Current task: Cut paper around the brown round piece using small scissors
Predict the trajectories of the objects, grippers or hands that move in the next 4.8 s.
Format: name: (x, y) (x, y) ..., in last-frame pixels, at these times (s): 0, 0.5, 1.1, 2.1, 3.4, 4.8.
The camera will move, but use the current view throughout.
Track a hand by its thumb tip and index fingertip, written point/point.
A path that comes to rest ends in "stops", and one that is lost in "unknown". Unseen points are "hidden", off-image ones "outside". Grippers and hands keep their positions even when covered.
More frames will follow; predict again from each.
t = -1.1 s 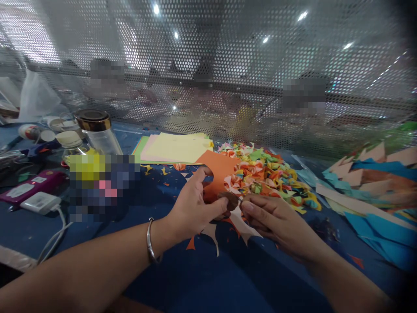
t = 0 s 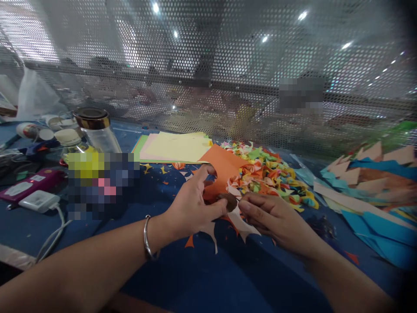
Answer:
orange paper sheet: (223, 168) (218, 168) (212, 166) (210, 166) (227, 187) (227, 183)
small scissors: (241, 199) (244, 194) (243, 195) (245, 196) (252, 194) (241, 199)
left hand: (232, 204)/(224, 182) (231, 200)/(218, 180) (241, 198)/(211, 180) (240, 195)/(213, 185) (246, 205)/(231, 200) (240, 197)/(228, 200)
right hand: (238, 202)/(246, 221) (241, 197)/(247, 212) (242, 198)/(239, 213) (243, 197)/(246, 214) (238, 197)/(242, 206) (239, 198)/(243, 218)

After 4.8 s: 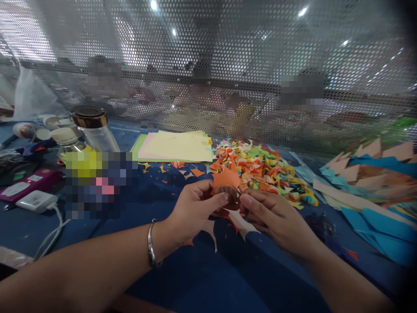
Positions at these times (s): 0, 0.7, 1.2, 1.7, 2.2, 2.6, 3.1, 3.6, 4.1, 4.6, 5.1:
orange paper sheet: (226, 181) (228, 181) (238, 182) (248, 185) (240, 186) (237, 187) (239, 188) (238, 189) (237, 191) hidden hidden
left hand: (239, 194)/(228, 198) (239, 196)/(229, 199) (237, 196)/(229, 198) (236, 195)/(229, 198) (236, 196)/(233, 199) (236, 199)/(230, 202) (235, 199)/(228, 196) (233, 199)/(231, 198) (232, 201)/(228, 201) (230, 201)/(224, 202) (229, 204)/(225, 203)
right hand: (239, 196)/(242, 216) (239, 196)/(246, 218) (239, 197)/(243, 216) (240, 196)/(243, 215) (238, 199)/(247, 219) (238, 198)/(239, 218) (239, 198)/(245, 220) (238, 199)/(247, 220) (238, 198)/(249, 220) (236, 198)/(248, 221) (236, 200)/(253, 221)

